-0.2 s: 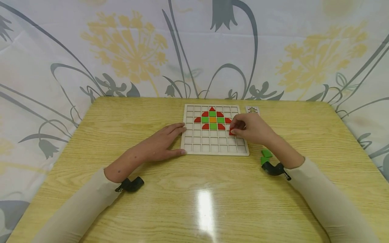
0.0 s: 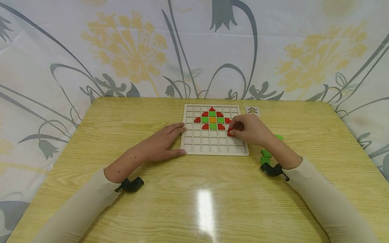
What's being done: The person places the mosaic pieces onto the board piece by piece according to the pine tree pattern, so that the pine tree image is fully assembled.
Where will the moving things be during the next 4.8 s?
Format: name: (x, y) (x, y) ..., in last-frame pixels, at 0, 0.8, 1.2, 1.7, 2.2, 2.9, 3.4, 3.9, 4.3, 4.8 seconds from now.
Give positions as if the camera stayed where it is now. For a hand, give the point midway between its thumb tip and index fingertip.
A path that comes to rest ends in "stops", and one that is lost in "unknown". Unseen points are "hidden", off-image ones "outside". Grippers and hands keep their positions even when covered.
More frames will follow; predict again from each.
red quarter-circle mosaic piece: (278, 156) (278, 156) (278, 156) (278, 156) (279, 156) (283, 150) (275, 145) (260, 145) (244, 143) (228, 142)
right hand: (231, 132) (237, 132) (252, 137) (268, 145) (278, 152) (280, 153) (274, 148) (259, 147) (244, 145) (229, 143)

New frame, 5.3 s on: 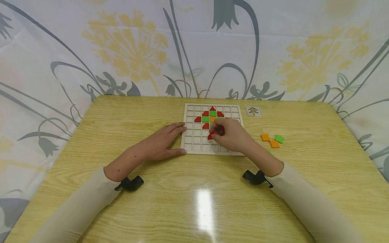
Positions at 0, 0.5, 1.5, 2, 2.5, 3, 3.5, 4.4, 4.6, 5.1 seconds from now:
red quarter-circle mosaic piece: (211, 136) (199, 132) stops
right hand: (213, 135) (202, 131) (200, 131) (203, 132) (214, 137) (233, 137) (249, 134) (269, 131) (274, 133) (278, 136)

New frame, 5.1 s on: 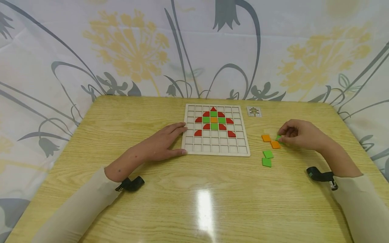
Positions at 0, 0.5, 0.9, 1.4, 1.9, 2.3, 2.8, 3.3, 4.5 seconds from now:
green square mosaic piece: (279, 138) (280, 137) (278, 137) (272, 137) (257, 135) (245, 133) (231, 132) (219, 131) (206, 132)
right hand: (279, 137) (279, 138) (279, 136) (272, 134) (258, 133) (245, 132) (233, 131) (222, 130) (208, 130)

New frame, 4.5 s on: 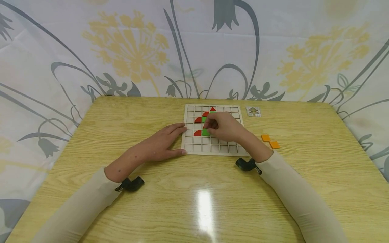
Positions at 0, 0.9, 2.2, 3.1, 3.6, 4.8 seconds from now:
green square mosaic piece: (266, 162) (266, 162) (266, 162) (266, 162) (266, 161) (257, 154)
right hand: (207, 130) (207, 132) (242, 140) (262, 157) (265, 162) (257, 154)

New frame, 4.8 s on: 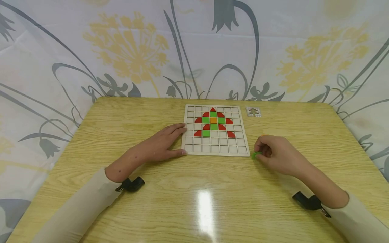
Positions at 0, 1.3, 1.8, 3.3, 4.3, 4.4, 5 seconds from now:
green square mosaic piece: (257, 155) (225, 135) stops
right hand: (257, 154) (228, 133) (223, 130) (255, 139) (274, 147) (274, 147) (268, 142)

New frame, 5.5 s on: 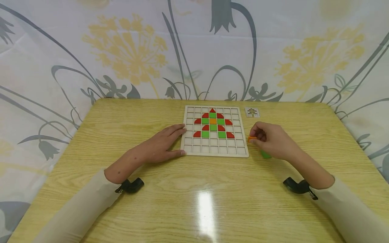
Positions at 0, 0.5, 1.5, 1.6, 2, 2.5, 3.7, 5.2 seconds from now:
orange square mosaic piece: (252, 139) (239, 136) (216, 132) (214, 133) stops
right hand: (251, 140) (240, 137) (218, 132) (217, 132) (215, 133) (216, 134) (244, 141) (265, 153)

